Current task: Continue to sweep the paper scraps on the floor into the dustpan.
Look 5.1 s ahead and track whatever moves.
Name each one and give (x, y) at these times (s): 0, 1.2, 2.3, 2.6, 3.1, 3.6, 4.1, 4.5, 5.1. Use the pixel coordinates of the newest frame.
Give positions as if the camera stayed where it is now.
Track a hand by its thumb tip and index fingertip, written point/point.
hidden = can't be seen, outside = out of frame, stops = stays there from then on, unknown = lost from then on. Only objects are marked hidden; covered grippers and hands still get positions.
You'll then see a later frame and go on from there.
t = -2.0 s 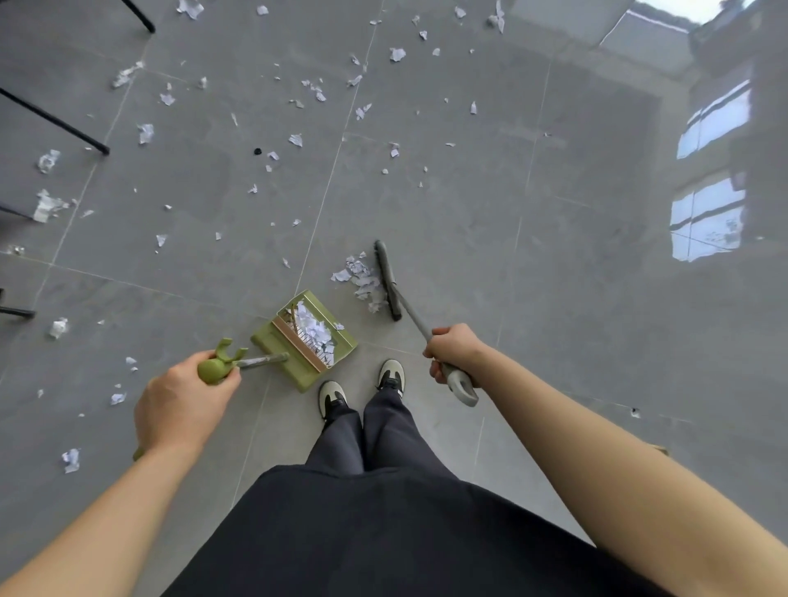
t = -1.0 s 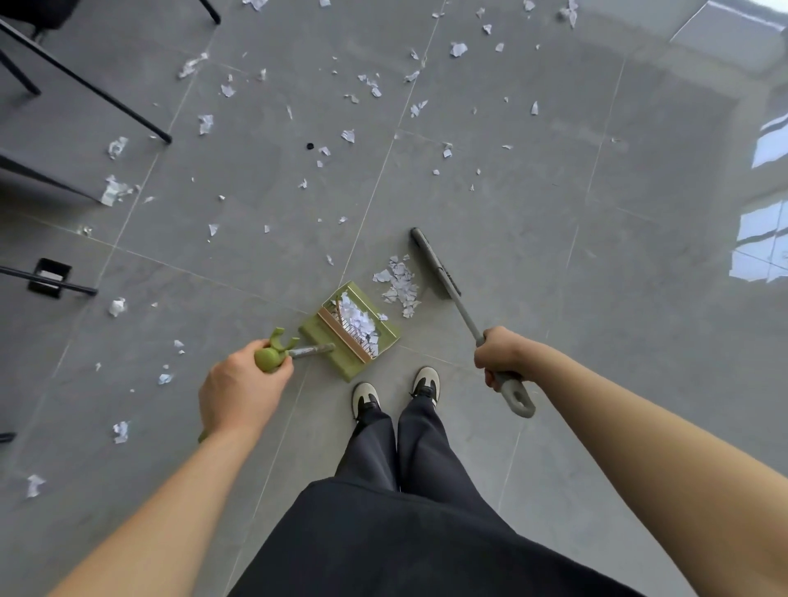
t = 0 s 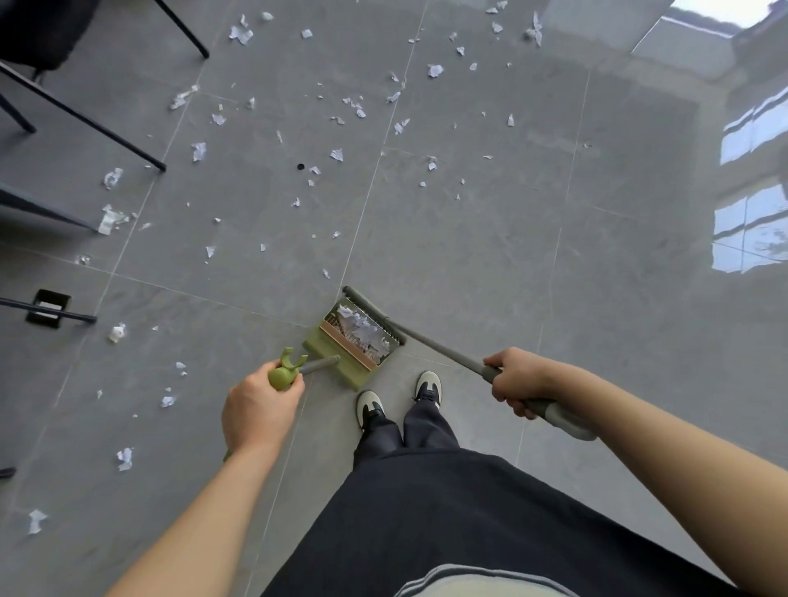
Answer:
green long-handled dustpan: (350, 346) (292, 351) (229, 270) (247, 208) (282, 126) (312, 68) (289, 45) (274, 43) (358, 13)
gray broom: (419, 337) (367, 337) (324, 216) (318, 147) (344, 82) (397, 53) (343, 33) (349, 15) (463, 19)
heap of white paper scraps: (363, 330) (305, 333) (238, 253) (253, 191) (289, 111) (322, 56) (300, 35) (286, 34) (370, 5)
left hand: (296, 374)/(286, 380) (238, 390)/(231, 399) (174, 324)/(172, 341) (199, 256)/(194, 273) (237, 165)/(233, 177) (264, 91)/(255, 99) (243, 65)/(233, 69) (230, 62)/(223, 64) (313, 23)/(303, 29)
right hand: (507, 389)/(490, 386) (448, 373)/(437, 378) (378, 230)/(378, 233) (368, 156)/(368, 154) (383, 97)/(381, 95) (430, 75)/(430, 73) (391, 41)/(388, 50) (389, 27)/(390, 22) (509, 32)/(510, 31)

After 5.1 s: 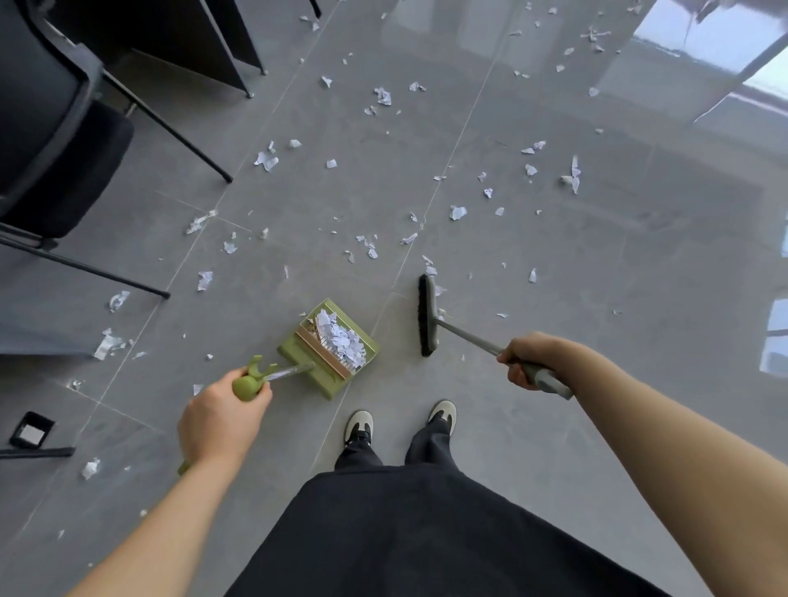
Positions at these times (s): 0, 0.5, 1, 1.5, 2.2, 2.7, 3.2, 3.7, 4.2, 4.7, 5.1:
green long-handled dustpan: (324, 352) (403, 338) (428, 326) (440, 315) (415, 259) (411, 223) (454, 204) (497, 196) (541, 184) (573, 178) (573, 157)
gray broom: (456, 331) (516, 332) (544, 339) (557, 292) (493, 261) (517, 223) (561, 220) (576, 217) (616, 218) (673, 194) (687, 213)
heap of white paper scraps: (341, 340) (420, 325) (443, 316) (456, 306) (430, 250) (427, 216) (468, 197) (510, 190) (553, 177) (586, 172) (587, 151)
small black cap: (312, 296) (312, 296) (312, 296) (492, 252) (539, 247) (539, 247) (539, 247) (539, 247) (539, 247) (587, 217) (641, 168)
left hand: (263, 385)/(251, 391) (346, 358)/(335, 367) (373, 344)/(362, 350) (384, 331)/(373, 338) (357, 274)/(348, 280) (360, 234)/(350, 235) (400, 208)/(389, 204) (447, 200)/(435, 199) (491, 187)/(478, 187) (525, 178)/(510, 175) (522, 156)/(508, 155)
right hand: (505, 365)/(507, 363) (585, 370)/(577, 367) (619, 380)/(609, 375) (618, 337)/(603, 342) (540, 291)/(537, 290) (561, 253)/(564, 250) (590, 252)/(589, 252) (616, 245)/(600, 252) (671, 248)/(665, 252) (727, 233)/(713, 244) (717, 242)/(717, 245)

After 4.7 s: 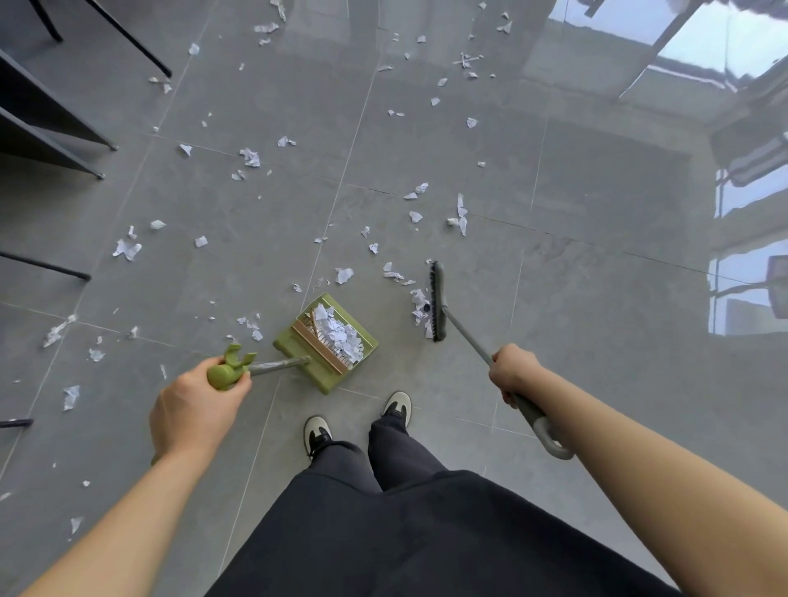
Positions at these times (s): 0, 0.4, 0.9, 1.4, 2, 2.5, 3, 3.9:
green long-handled dustpan: (321, 346) (321, 319) (289, 284) (277, 269) (271, 271) (265, 276) (255, 288) (248, 299)
gray broom: (457, 324) (470, 348) (408, 292) (431, 246) (379, 237) (329, 271) (332, 255) (321, 288)
heap of white paper scraps: (337, 334) (337, 308) (306, 275) (292, 259) (283, 259) (276, 263) (268, 271) (256, 283)
left hand: (245, 373)/(232, 368) (241, 346)/(229, 343) (219, 304)/(209, 304) (210, 288)/(200, 291) (207, 285)/(197, 292) (206, 294)/(196, 302) (197, 314)/(188, 325) (191, 331)/(181, 341)
right hand: (507, 372)/(499, 380) (500, 382)/(494, 390) (433, 331)/(425, 337) (444, 282)/(439, 289) (409, 272)/(404, 272) (376, 299)/(373, 303) (388, 286)/(385, 288) (376, 310)/(374, 310)

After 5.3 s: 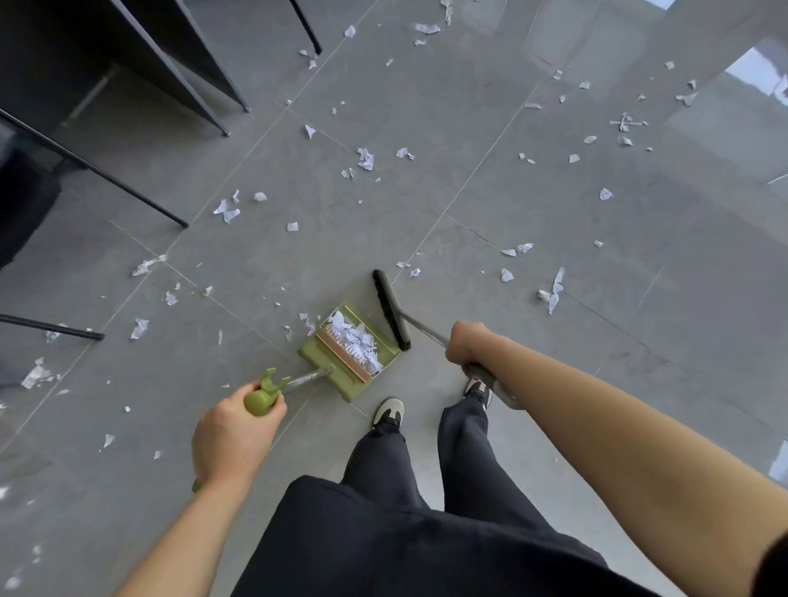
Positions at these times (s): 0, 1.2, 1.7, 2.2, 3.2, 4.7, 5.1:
green long-handled dustpan: (346, 357) (534, 246) (538, 177) (522, 140) (617, 119) (660, 26) (672, 15)
gray broom: (417, 324) (681, 266) (651, 252) (638, 178) (730, 134) (765, 59) (787, 39)
heap of white paper scraps: (356, 342) (545, 234) (549, 167) (533, 132) (623, 109) (667, 18) (678, 8)
left hand: (277, 399)/(268, 410) (470, 265)/(458, 273) (476, 187)/(463, 193) (466, 142)/(455, 144) (567, 127)/(551, 130) (618, 26)/(608, 32) (632, 14)/(619, 19)
right hand: (461, 350)/(462, 358) (713, 308)/(708, 314) (651, 276)/(652, 271) (660, 225)/(648, 226) (787, 165)/(779, 169) (785, 90)/(785, 79) outside

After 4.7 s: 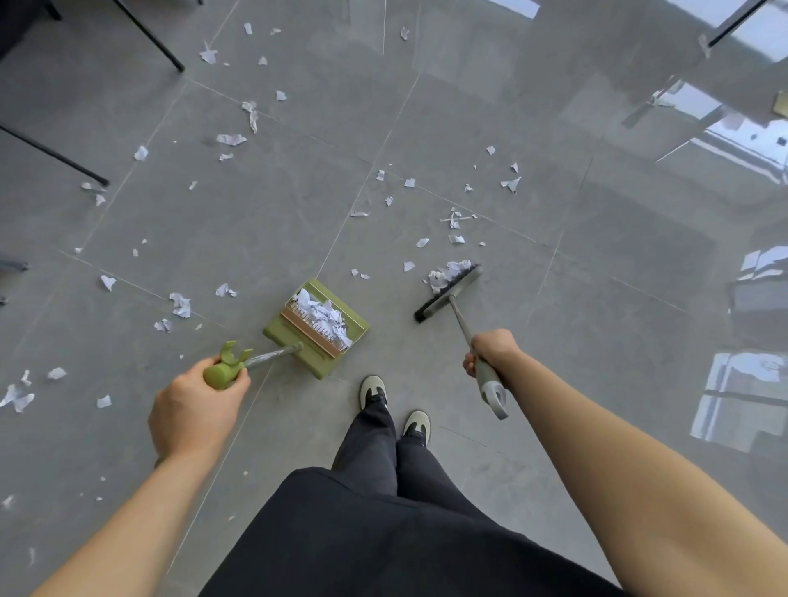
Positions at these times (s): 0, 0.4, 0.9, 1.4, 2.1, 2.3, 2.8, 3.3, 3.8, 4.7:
green long-handled dustpan: (313, 331) (328, 311) (386, 262) (440, 220) (468, 162) (466, 157) (441, 200) (424, 296) (416, 301) (417, 288)
gray broom: (459, 315) (484, 282) (538, 218) (532, 169) (597, 103) (575, 98) (509, 124) (488, 217) (491, 168) (432, 161)
heap of white paper scraps: (321, 318) (336, 299) (391, 249) (443, 208) (472, 149) (470, 145) (443, 187) (426, 282) (414, 287) (414, 275)
left hand: (241, 369)/(230, 377) (260, 345)/(249, 348) (341, 301)/(331, 312) (398, 259)/(392, 271) (428, 204)/(416, 210) (428, 205)/(419, 211) (406, 260)/(404, 273) (389, 357)/(388, 371) (388, 372)/(386, 385) (420, 358)/(416, 367)
right hand: (481, 352)/(476, 346) (512, 313)/(505, 311) (567, 232)/(563, 236) (584, 180)/(579, 188) (619, 117)/(618, 123) (600, 114)/(599, 120) (544, 133)/(547, 136) (530, 218)/(534, 223) (523, 176)/(525, 182) (478, 148)/(479, 152)

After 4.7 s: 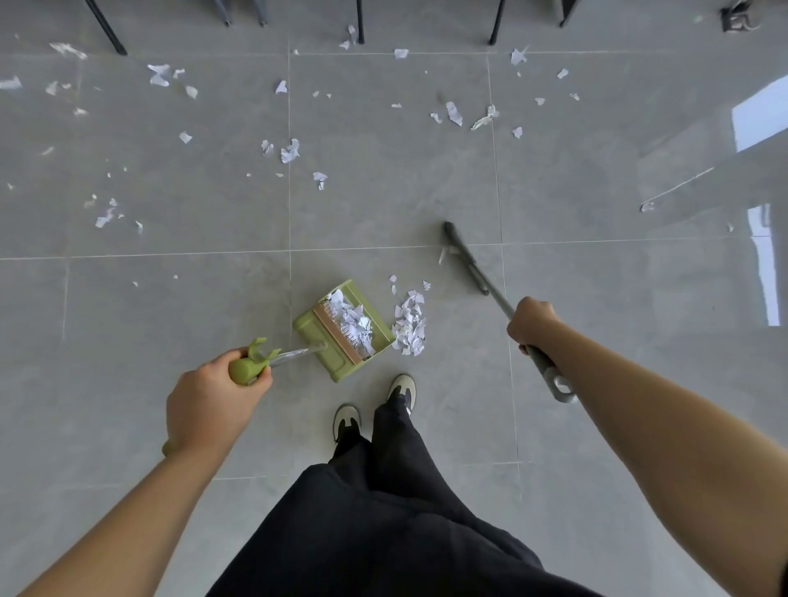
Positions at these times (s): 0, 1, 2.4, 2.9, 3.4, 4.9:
green long-handled dustpan: (339, 332) (271, 416) (252, 416) (226, 414) (221, 416) (386, 279)
gray broom: (489, 287) (426, 399) (352, 403) (347, 386) (304, 426) (487, 298)
heap of white paper scraps: (351, 322) (284, 405) (270, 401) (243, 399) (236, 403) (395, 268)
left hand: (266, 367)/(256, 368) (202, 439)/(193, 439) (188, 456)/(177, 464) (160, 456)/(149, 468) (172, 448)/(164, 463) (328, 288)/(316, 296)
right hand: (525, 325)/(523, 328) (465, 472)/(465, 470) (408, 466)/(404, 473) (379, 434)/(375, 435) (350, 481)/(348, 480) (543, 351)/(539, 353)

